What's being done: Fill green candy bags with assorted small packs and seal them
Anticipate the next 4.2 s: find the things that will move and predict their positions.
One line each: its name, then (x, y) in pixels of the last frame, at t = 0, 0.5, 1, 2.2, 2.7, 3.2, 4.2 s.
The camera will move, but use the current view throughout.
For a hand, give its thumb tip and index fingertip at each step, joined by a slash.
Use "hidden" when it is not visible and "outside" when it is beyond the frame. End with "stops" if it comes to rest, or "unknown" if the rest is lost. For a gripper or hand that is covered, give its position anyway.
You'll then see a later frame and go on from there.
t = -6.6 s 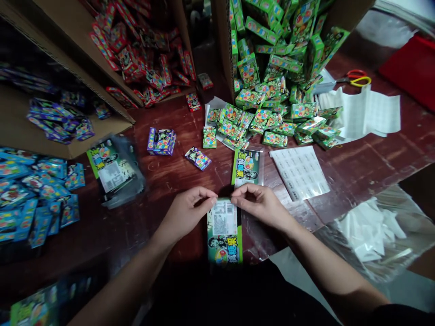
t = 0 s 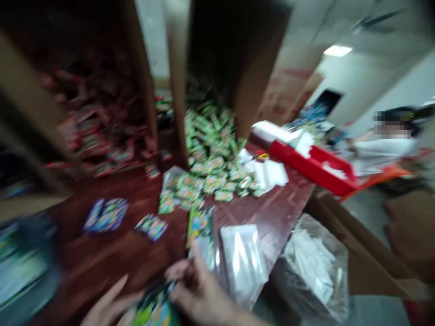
green candy bag: (155, 310) (168, 314) (183, 318) outside hidden hidden hidden

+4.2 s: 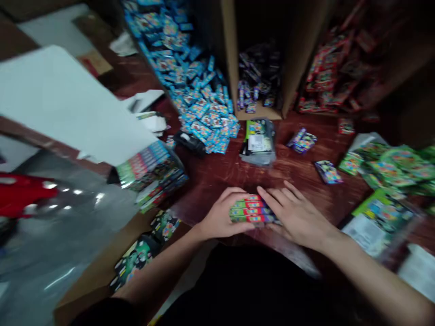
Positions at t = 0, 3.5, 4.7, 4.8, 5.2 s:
stack of filled candy bags: (251, 211) (277, 233) (299, 249) (307, 262) (280, 238)
green candy display box with lid: (151, 174) hidden (280, 197) stops
right hand: (268, 227)/(260, 190) (301, 244)/(288, 210) (341, 263)/(309, 222) (350, 275)/(315, 233) (308, 240)/(281, 217)

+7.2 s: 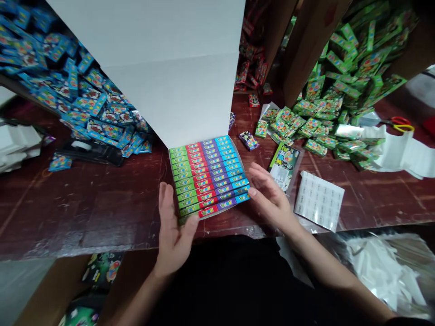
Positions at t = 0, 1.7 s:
stack of filled candy bags: (214, 201) (216, 213)
green candy display box with lid: (208, 177) (211, 191)
right hand: (252, 193)/(252, 172) (276, 149)/(289, 140)

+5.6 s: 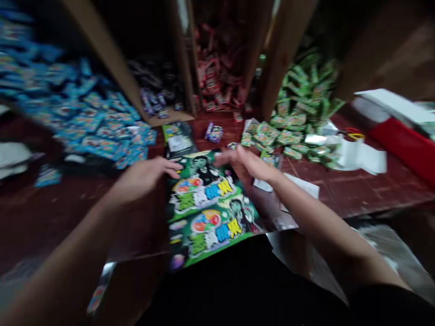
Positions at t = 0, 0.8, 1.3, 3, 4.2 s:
green candy display box with lid: (207, 206) (202, 184) (202, 183) (199, 193) (199, 193)
left hand: (186, 182)/(185, 171) (195, 227)/(195, 200) (198, 230)/(201, 202) (59, 190)/(78, 174) unknown
right hand: (226, 156)/(214, 160) (233, 210)/(219, 203) (236, 208)/(220, 202) (80, 183)/(90, 185) (238, 227)/(238, 208)

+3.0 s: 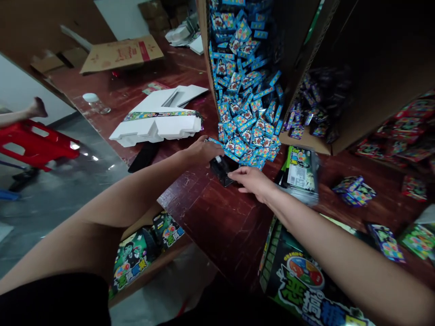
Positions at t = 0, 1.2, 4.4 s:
right hand: (228, 174)/(230, 177) outside (188, 262)/(190, 243)

